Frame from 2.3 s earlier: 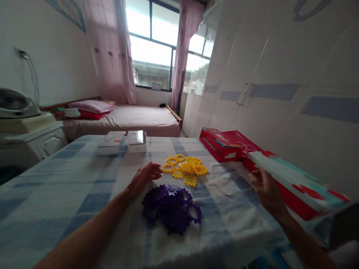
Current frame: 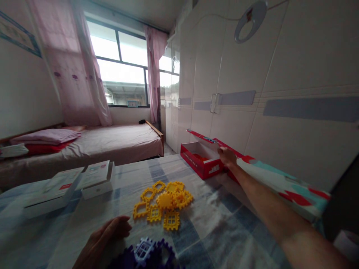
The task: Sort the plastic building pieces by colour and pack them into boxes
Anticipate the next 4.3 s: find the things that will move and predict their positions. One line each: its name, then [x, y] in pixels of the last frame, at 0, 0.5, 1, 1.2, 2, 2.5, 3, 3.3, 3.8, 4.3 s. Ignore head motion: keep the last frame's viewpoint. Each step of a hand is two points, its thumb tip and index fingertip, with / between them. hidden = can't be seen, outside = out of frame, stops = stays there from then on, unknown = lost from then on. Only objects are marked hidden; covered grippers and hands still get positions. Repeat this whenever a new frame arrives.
small white box base: [98, 186] [98, 186] [98, 186] [98, 186] [99, 181] [114, 198] [122, 213] [123, 210] [119, 214] [119, 214]
white lid with printed labels: [94, 174] [94, 174] [94, 174] [94, 174] [94, 173] [111, 189] [120, 201] [120, 200] [93, 201] [90, 207]
right hand: [219, 148]/[218, 151] [219, 164]/[216, 158] [194, 194]/[189, 186] [191, 198]/[186, 191] [191, 198]/[187, 191] [191, 198]/[186, 191] [180, 196]/[181, 184] [166, 203]/[170, 182] [166, 201]/[170, 183] [167, 200]/[168, 186]

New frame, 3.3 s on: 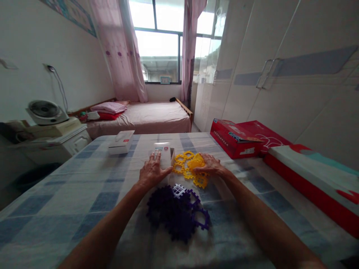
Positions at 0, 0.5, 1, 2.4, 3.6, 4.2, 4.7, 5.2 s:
white lid with printed labels: [162, 156] [144, 153] [143, 156] [140, 158] stops
bunch of yellow plastic building pieces: [192, 167] [192, 167] [192, 166] [196, 166] [205, 175] [205, 173] [184, 155] [167, 163]
left hand: [171, 168]/[160, 153] [153, 158]/[143, 151] [154, 159]/[152, 153] [160, 160]/[161, 155] [161, 164]/[160, 155] [166, 165]/[162, 154] [160, 159]/[161, 155] [160, 161]/[162, 156]
right hand: [195, 168]/[199, 153] [195, 167]/[199, 155] [196, 167]/[198, 156] [192, 160]/[191, 152] [210, 184]/[206, 164] [209, 175]/[207, 163] [186, 159]/[185, 147] [187, 161]/[188, 155]

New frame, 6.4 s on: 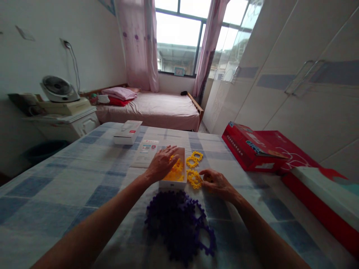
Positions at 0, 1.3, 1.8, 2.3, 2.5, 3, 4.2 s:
small bunch of yellow plastic frames: [195, 159] [195, 158] [192, 156] [197, 160] [196, 159] [193, 162] [193, 177]
left hand: [179, 158]/[180, 151] [162, 158]/[169, 156] stops
right hand: [203, 182]/[199, 176] [192, 163]/[196, 153] [189, 161]/[192, 151] [194, 162]/[197, 157] [195, 162]/[198, 156] [191, 163]/[195, 153] [190, 185]/[189, 173]

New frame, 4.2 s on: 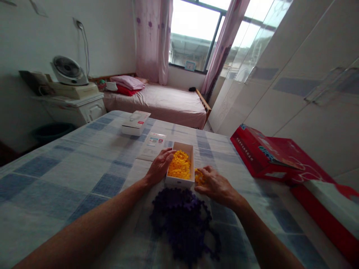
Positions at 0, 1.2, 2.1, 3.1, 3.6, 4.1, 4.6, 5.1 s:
small white box base: [181, 165] [181, 165] [181, 165] [181, 165] [182, 171] [196, 173] [196, 168] [197, 168]
white lid with printed labels: [152, 146] [152, 146] [153, 147] [182, 157] [187, 161] [202, 164] [201, 161] [203, 162]
left hand: [172, 155]/[177, 153] [171, 154]/[177, 154] [163, 154]/[156, 144] [183, 171]/[179, 149] [179, 159]/[176, 154] [190, 168]/[195, 159] [190, 170]/[196, 164] [193, 174]/[199, 168]
right hand: [197, 185]/[196, 172] [201, 175]/[197, 166] [195, 162]/[196, 154] [201, 171]/[199, 164] [193, 175]/[193, 160] [203, 168]/[208, 157] [196, 177]/[205, 159] [195, 176]/[200, 161]

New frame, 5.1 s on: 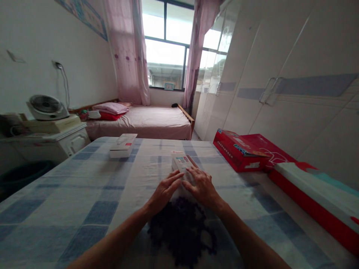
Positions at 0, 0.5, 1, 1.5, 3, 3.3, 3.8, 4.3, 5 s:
small white box base: [183, 173] [185, 174] [186, 177] [186, 176] [285, 204] stops
white lid with printed labels: [184, 165] [187, 160] [188, 166] [188, 167] [288, 196] stops
small white box base: [122, 151] [122, 151] [122, 151] [122, 151] [122, 151] [122, 148] [147, 155] [189, 174] [189, 179]
white lid with red mark: [124, 142] [124, 142] [124, 142] [124, 142] [124, 142] [124, 141] [148, 146] [187, 158] [162, 161]
left hand: [181, 179]/[186, 173] [177, 175]/[186, 174] [177, 175]/[183, 172] [174, 175]/[180, 174] [159, 161]/[152, 152] [135, 148]/[117, 142] [149, 154]/[141, 150] [185, 167]/[182, 168] [157, 167]/[161, 169]
right hand: [184, 181]/[187, 168] [190, 178]/[198, 162] [189, 182]/[198, 165] [188, 183]/[197, 167] [232, 182]/[234, 172] [223, 186]/[222, 176] [222, 186]/[220, 178] [220, 189]/[217, 180] [175, 241]/[173, 204]

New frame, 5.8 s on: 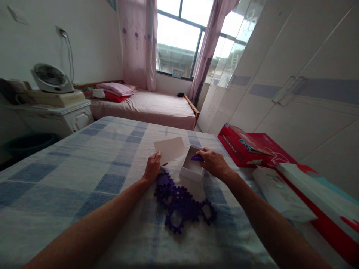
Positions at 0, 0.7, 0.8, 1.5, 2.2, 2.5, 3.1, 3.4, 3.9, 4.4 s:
bunch of purple plastic building pieces: [197, 158] [192, 163] stops
bunch of purple plastic gear frames: [188, 211] [188, 211] [188, 211] [188, 211] [180, 203] [180, 197] [203, 171] [199, 162] [195, 164] [195, 164]
right hand: [201, 161]/[196, 155] [194, 158]/[188, 151] [195, 158]/[188, 152] [193, 160]/[190, 160] [176, 217]/[172, 190] [179, 206]/[175, 188] [199, 168]/[199, 167] [196, 146]/[197, 149] [210, 164]/[207, 164] [214, 174]/[209, 172]

